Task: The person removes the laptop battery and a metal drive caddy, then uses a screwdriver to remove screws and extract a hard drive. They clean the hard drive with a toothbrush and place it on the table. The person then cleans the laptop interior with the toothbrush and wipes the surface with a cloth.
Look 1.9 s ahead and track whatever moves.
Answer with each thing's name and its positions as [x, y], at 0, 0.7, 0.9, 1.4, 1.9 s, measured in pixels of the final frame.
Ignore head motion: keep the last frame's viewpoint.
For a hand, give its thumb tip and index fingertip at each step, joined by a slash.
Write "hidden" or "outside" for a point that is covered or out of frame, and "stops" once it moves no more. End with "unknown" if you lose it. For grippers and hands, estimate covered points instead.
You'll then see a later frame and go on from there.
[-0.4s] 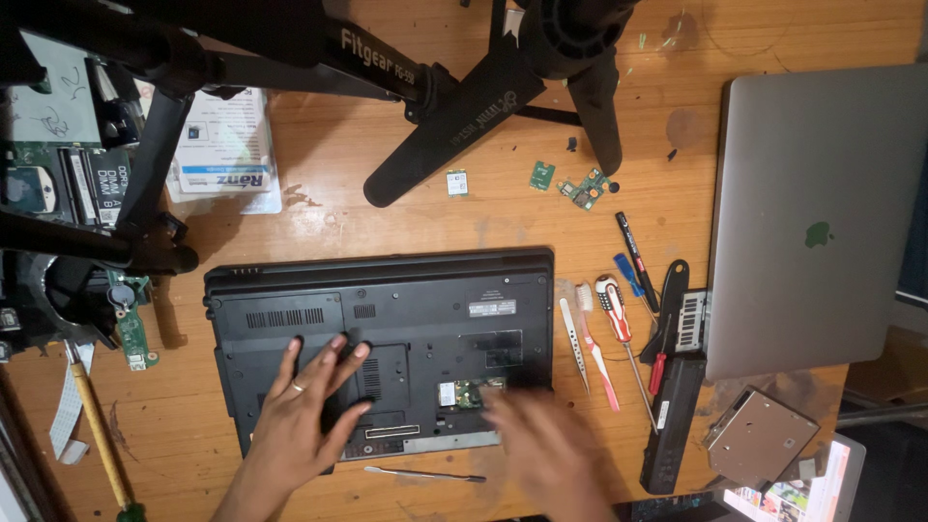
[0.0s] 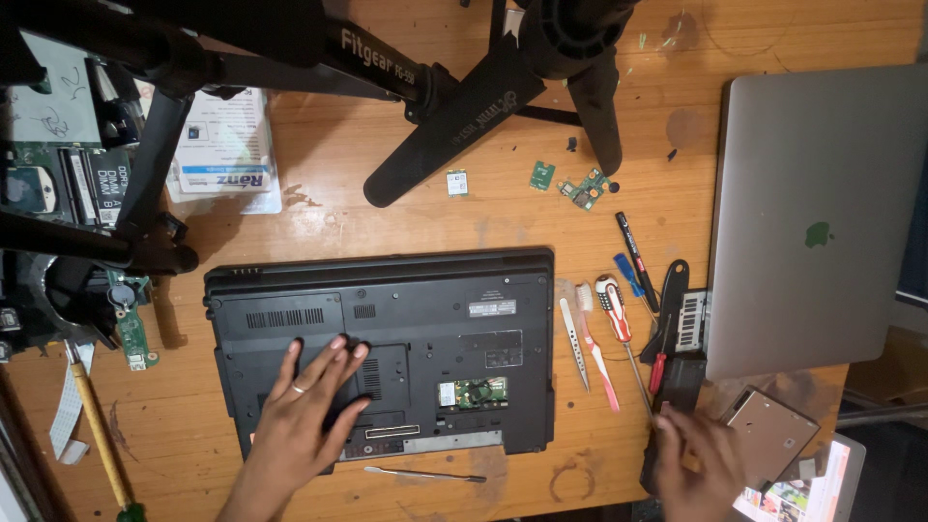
screwdriver with red and white handle: [625, 342] [603, 507] [510, 472] [474, 463] [373, 467]
left hand: [364, 405]/[343, 351] [364, 409]/[350, 358] [364, 410]/[349, 358] [365, 410]/[352, 360] [394, 412]/[390, 389]
right hand: [660, 419]/[672, 409] [575, 494]/[553, 481] [504, 475]/[431, 428] [421, 415]/[421, 404] [378, 416]/[405, 417]

